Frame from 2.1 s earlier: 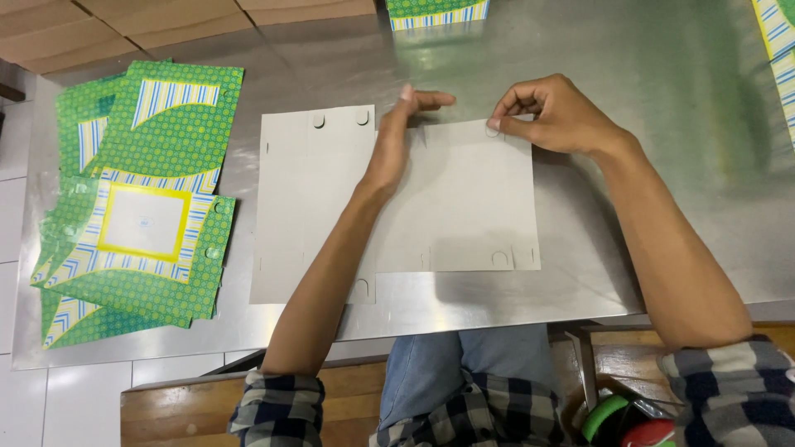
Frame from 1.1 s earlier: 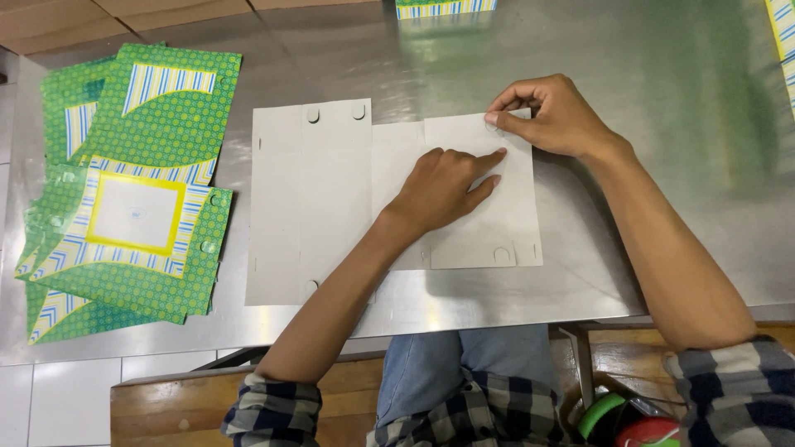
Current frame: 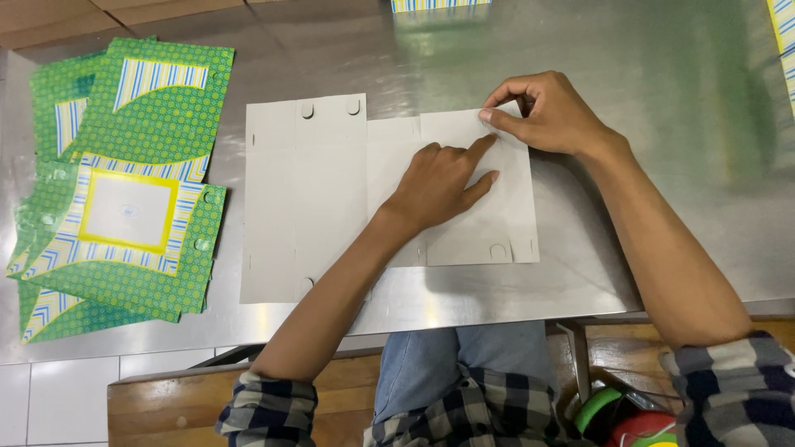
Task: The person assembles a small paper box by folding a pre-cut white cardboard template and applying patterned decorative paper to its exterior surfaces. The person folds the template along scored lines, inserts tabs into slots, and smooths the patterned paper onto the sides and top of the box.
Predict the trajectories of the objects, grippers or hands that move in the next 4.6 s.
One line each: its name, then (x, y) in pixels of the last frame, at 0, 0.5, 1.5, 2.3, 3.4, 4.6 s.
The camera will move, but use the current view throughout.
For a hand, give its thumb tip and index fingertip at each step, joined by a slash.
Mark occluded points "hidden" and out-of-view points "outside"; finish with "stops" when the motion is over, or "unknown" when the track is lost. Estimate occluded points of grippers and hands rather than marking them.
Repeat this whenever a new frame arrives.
left hand: (493, 173)/(489, 138) (492, 172)/(490, 136) (497, 170)/(492, 138) (497, 161)/(486, 131) (495, 166)/(484, 118) (504, 182)/(489, 131)
right hand: (482, 115)/(484, 118) (483, 114)/(483, 117) (489, 107)/(503, 120) (491, 114)/(487, 100) (495, 141)/(476, 99) (490, 146)/(471, 100)

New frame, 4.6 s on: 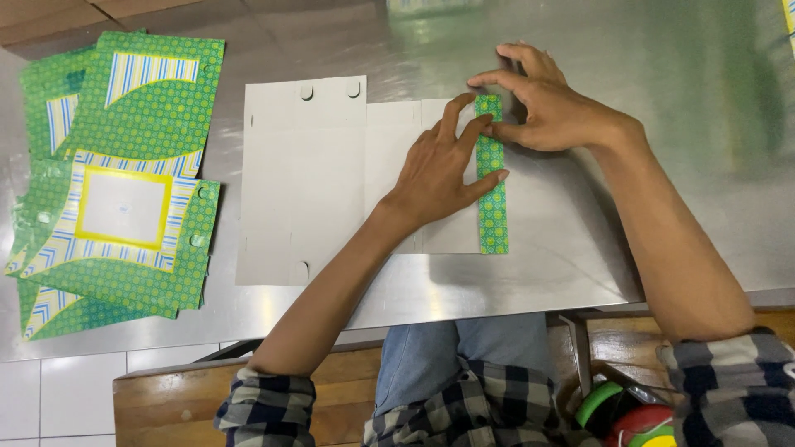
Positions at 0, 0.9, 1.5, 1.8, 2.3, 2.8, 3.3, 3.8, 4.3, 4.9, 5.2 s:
white cardboard box template with green patterned back: (385, 179) (385, 179) (389, 175) (396, 172) (432, 165) (433, 162) (435, 163) (435, 163) (436, 162) (472, 137) (475, 139)
left hand: (505, 172)/(489, 120) (500, 201)/(484, 99) (490, 205)/(485, 87) (440, 243)/(450, 118) (475, 242)/(486, 126) (486, 177)/(458, 89) (483, 172)/(440, 71) (482, 175)/(443, 74) (483, 170)/(450, 69) (380, 126)/(322, 74) (382, 129)/(327, 79)
right hand: (490, 135)/(470, 88) (492, 126)/(470, 88) (486, 125)/(481, 93) (491, 116)/(488, 99) (520, 84)/(522, 67) (523, 70)/(524, 60) (514, 80)/(512, 53) (519, 69)/(512, 47) (557, 50)/(540, 45) (606, 38)/(593, 33) (595, 33)/(588, 22)

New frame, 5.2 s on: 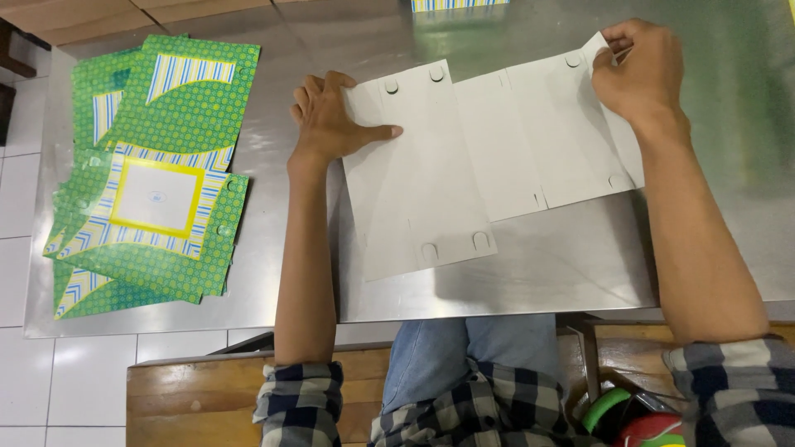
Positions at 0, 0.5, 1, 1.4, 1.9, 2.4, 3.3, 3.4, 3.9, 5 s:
white cardboard box template with green patterned back: (489, 149) (492, 151) (492, 151) (480, 152) (476, 145) (483, 151) (408, 157) stops
left hand: (401, 136)/(351, 88) (401, 138)/(354, 87) (401, 140)/(350, 91) (386, 134)/(339, 89) (372, 125)/(326, 90) (377, 142)/(335, 93) (502, 171)/(482, 95) (502, 175)/(484, 99) (505, 178)/(516, 118) (530, 240)/(513, 120)
right hand: (608, 53)/(601, 42) (574, 71)/(572, 51) (592, 70)/(576, 47) (583, 63)/(571, 56) (595, 46)/(587, 40) (601, 46)/(595, 37) (534, 80)/(534, 47) (539, 87)/(531, 60) (542, 99)/(528, 107) (510, 105)/(531, 64)

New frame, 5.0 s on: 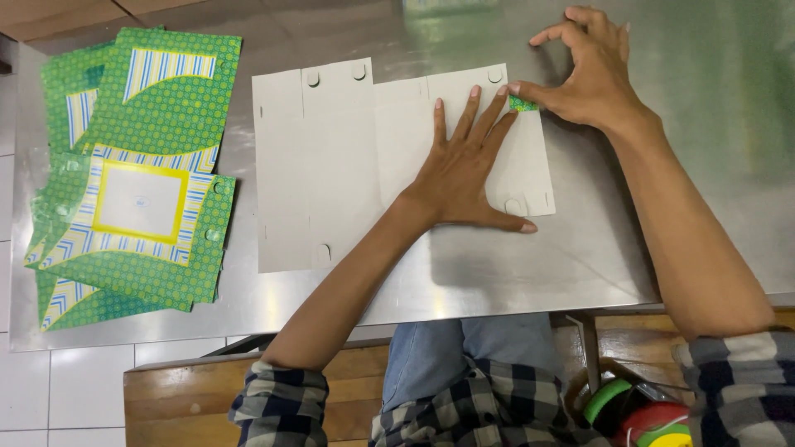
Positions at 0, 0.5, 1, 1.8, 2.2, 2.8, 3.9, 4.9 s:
left hand: (533, 234)/(514, 109) (545, 227)/(512, 108) (550, 218)/(509, 111) (548, 209)/(538, 129) (542, 217)/(550, 188) (541, 214)/(550, 171) (521, 166)/(515, 133) (521, 163)/(515, 129)
right hand: (510, 92)/(532, 48) (529, 85)/(538, 47) (520, 85)/(534, 46) (544, 126)/(529, 65) (551, 112)/(532, 64) (525, 88)/(531, 79) (525, 180)/(521, 54) (514, 185)/(532, 48)

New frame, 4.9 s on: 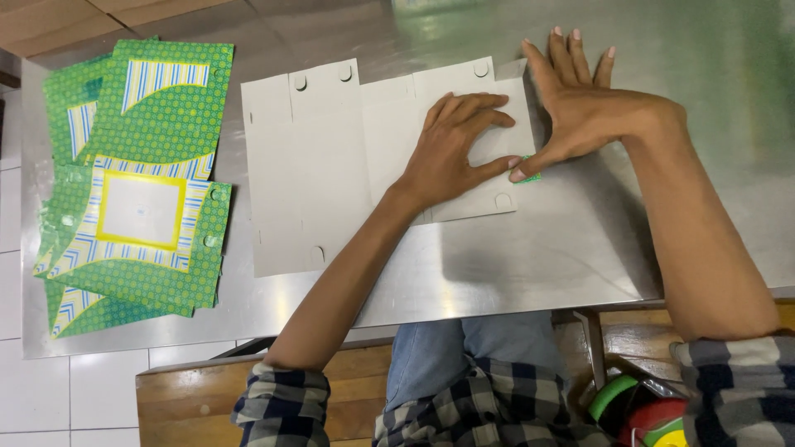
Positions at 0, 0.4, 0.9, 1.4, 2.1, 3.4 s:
left hand: (519, 162)/(512, 128) (520, 180)/(531, 150) (506, 202)/(497, 195) (487, 188)/(529, 178) (500, 209)/(505, 193) (520, 190)/(507, 112)
right hand: (512, 185)/(527, 43) (536, 160)/(523, 63) (511, 63)/(523, 77) (536, 78)/(499, 40) (509, 85)/(506, 79) (496, 94)/(524, 44)

